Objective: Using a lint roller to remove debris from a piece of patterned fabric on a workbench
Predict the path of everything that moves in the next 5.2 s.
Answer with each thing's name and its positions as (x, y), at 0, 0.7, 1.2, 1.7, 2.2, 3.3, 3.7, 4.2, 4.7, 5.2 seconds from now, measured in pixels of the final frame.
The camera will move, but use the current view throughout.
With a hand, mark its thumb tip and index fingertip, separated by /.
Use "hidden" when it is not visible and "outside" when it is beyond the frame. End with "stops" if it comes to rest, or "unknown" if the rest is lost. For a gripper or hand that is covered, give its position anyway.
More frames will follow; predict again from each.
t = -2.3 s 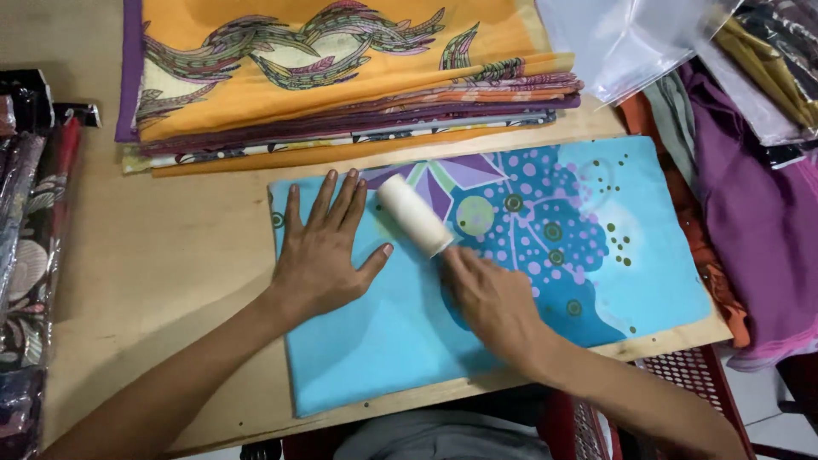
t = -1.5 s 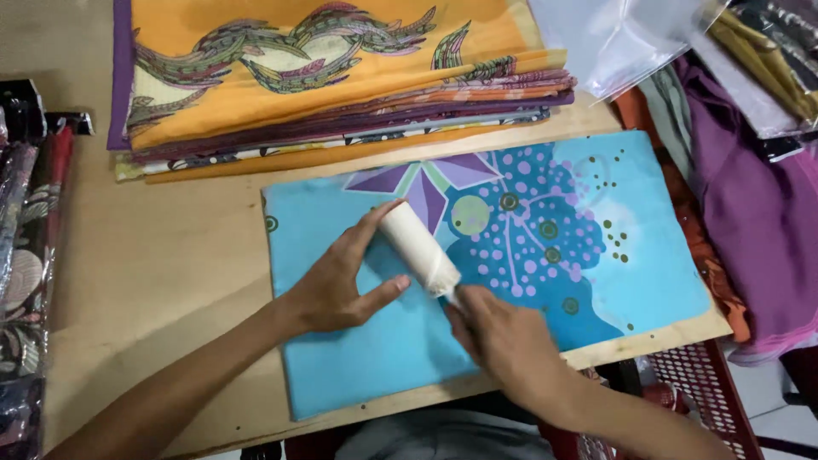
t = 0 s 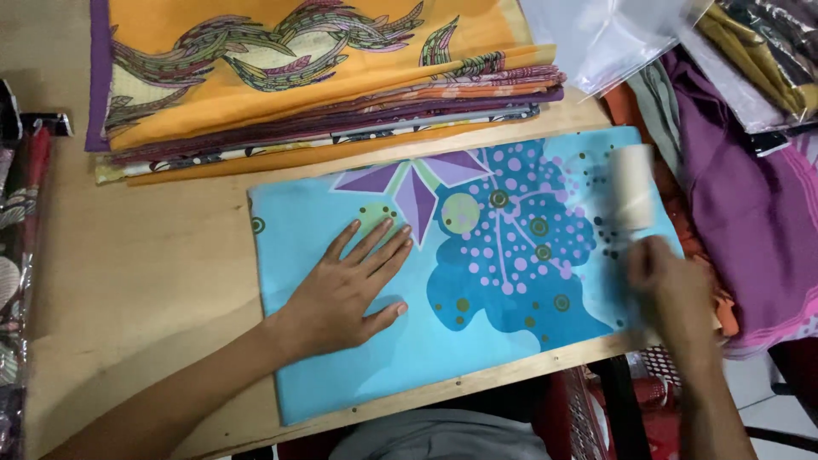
white lint roller: (634, 194) (657, 208) (599, 249) (476, 370) (679, 282) (535, 268) (579, 249) (685, 251) (573, 307) (552, 330)
left hand: (407, 306)/(412, 239) (409, 334)/(413, 242) (418, 361)/(437, 272) (428, 378)/(435, 272) stops
right hand: (626, 253)/(642, 262) (649, 259)/(665, 275) (606, 305)/(619, 317) (519, 420)/(531, 424) (673, 340)/(680, 353) (558, 328)/(561, 332) (590, 322)/(601, 322) (677, 301)/(689, 319) (586, 363)/(608, 380) (586, 391)/(588, 390)

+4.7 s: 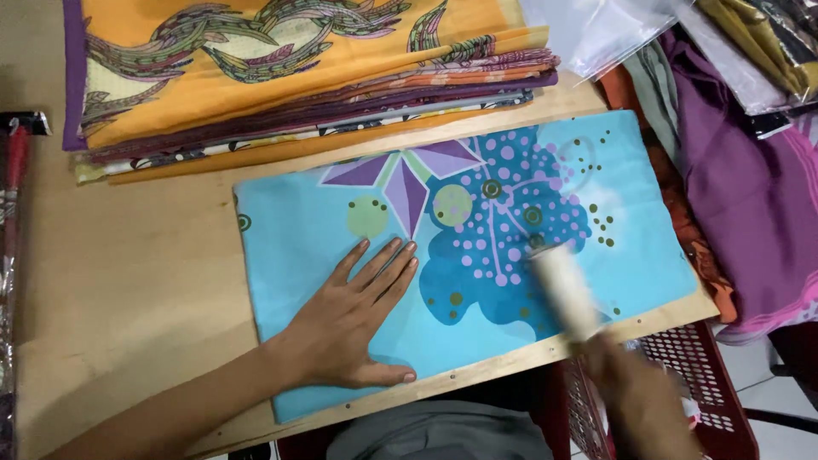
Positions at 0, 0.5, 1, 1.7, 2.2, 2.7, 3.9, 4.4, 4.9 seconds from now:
white lint roller: (569, 296) (548, 320) (717, 274) (707, 260) (598, 288) (504, 348) (662, 257) (602, 216) (458, 289)
left hand: (419, 377)/(419, 262) (419, 379)/(420, 264) (420, 380)/(421, 264) (419, 379)/(419, 264) (419, 379)/(421, 263) (419, 378)/(421, 264) (418, 362)/(420, 257) (395, 295)/(379, 214) (368, 254)/(346, 184)
right hand: (582, 352)/(604, 369) (582, 380)/(585, 379) (698, 328)/(715, 349) (691, 318)/(704, 335) (612, 351)/(626, 357) (544, 394)/(560, 404) (657, 341)/(662, 328) (614, 268)/(630, 276) (508, 331)/(506, 318)

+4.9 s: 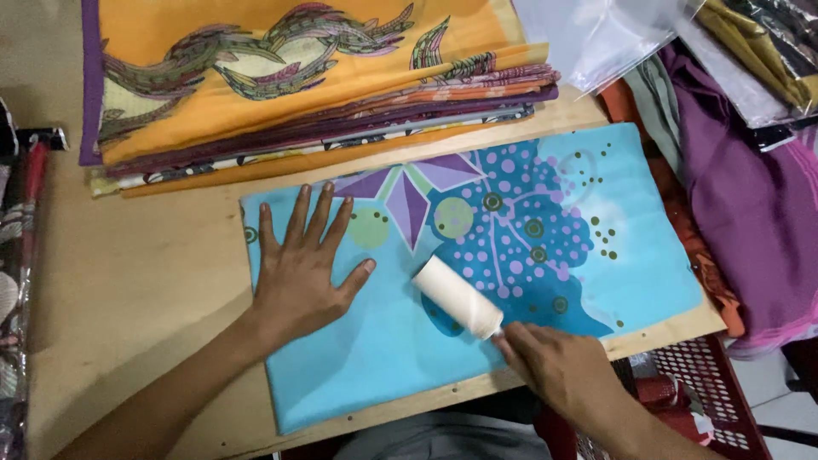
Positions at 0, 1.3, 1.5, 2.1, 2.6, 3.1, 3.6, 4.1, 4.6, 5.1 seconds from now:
white lint roller: (461, 300) (521, 178) (437, 214) (496, 193) (622, 153) (469, 246) (543, 214) (639, 178) (479, 264) (544, 232)
left hand: (371, 265)/(350, 196) (373, 266)/(352, 196) (373, 265)/(351, 198) (374, 265)/(352, 197) (373, 267)/(351, 198) (389, 293)/(380, 219) (390, 293)/(379, 220) (390, 296)/(379, 222) (398, 310)/(392, 232) (395, 310)/(406, 253)
right hand: (511, 344)/(509, 330) (543, 235)/(552, 231) (474, 260)/(481, 265) (527, 259)/(533, 258) (627, 206)/(636, 211) (514, 304)/(512, 306) (572, 280)/(573, 275) (637, 227)/(654, 243) (515, 323)/(516, 304) (564, 301)/(576, 298)

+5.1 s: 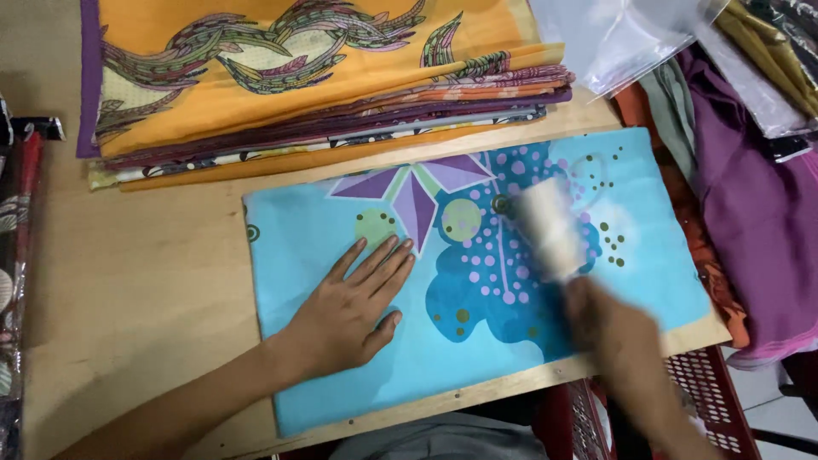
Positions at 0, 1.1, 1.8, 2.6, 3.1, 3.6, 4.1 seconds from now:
white lint roller: (552, 235) (569, 271) (556, 320) (632, 299) (504, 362) (690, 284) (674, 281)
left hand: (402, 314)/(415, 256) (421, 388)/(435, 287) (420, 400)/(437, 290) (417, 412)/(436, 292) stops
right hand: (570, 306)/(582, 303) (585, 334)/(597, 345) (577, 392)/(590, 379) (642, 369)/(646, 371) (549, 410)/(559, 412) (678, 340)/(690, 357) (668, 336)/(682, 354)

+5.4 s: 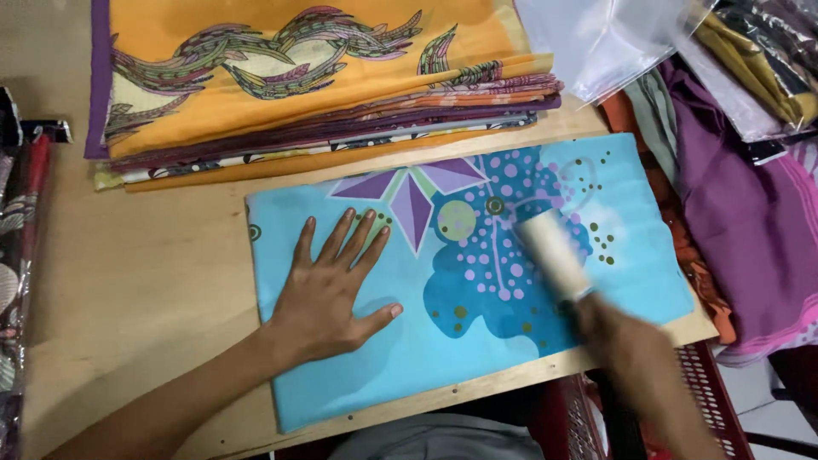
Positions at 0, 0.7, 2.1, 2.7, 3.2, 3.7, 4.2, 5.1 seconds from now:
white lint roller: (556, 259) (460, 262) (421, 298) (528, 177) (547, 155) (435, 202) (317, 350) (316, 418)
left hand: (399, 308)/(388, 227) (370, 260)/(355, 199) (369, 258)/(345, 190) (367, 256)/(337, 186) (365, 257)/(333, 185) (304, 229)/(291, 185) (262, 203)/(258, 194) (262, 201)/(262, 192)
right hand: (579, 317)/(587, 312) (504, 309)/(508, 305) (470, 332)/(486, 335) (537, 235)/(546, 241) (556, 201)/(567, 216) (473, 247)/(485, 255) (403, 365)/(383, 346) (385, 391)/(384, 383)

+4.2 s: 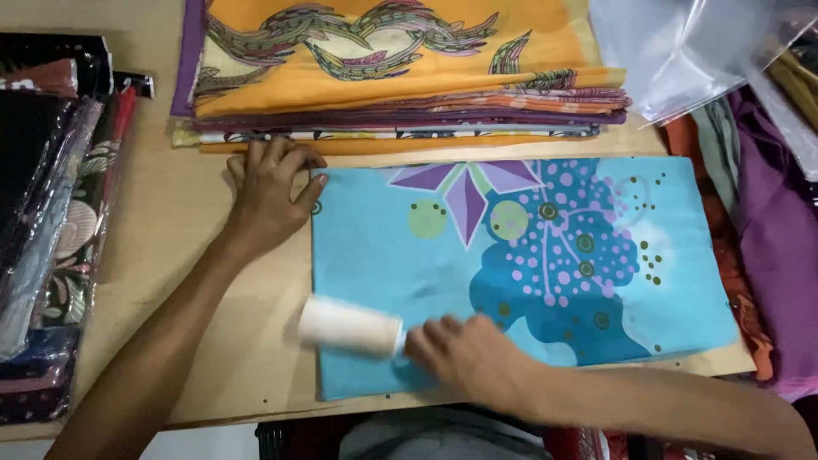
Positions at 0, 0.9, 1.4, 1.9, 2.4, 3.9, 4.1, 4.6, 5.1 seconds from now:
white lint roller: (355, 328) (350, 392) (340, 269) (343, 300) (339, 440) (584, 328) (727, 315) (462, 338) (719, 258)
left hand: (322, 179)/(319, 170) (323, 177)/(324, 169) (320, 181)/(320, 169) (323, 178)/(323, 169) (319, 176)/(318, 165) (432, 394)/(455, 291) (430, 396)/(460, 299) (424, 320)/(424, 247) (417, 314)/(424, 246)
right hand: (437, 355)/(418, 334) (420, 377)/(419, 368) (400, 279)/(408, 276) (408, 310)/(408, 302) (403, 439)/(413, 423) (601, 390)/(606, 417) (720, 374)/(727, 394) (499, 398)/(505, 391) (710, 315)/(717, 331)

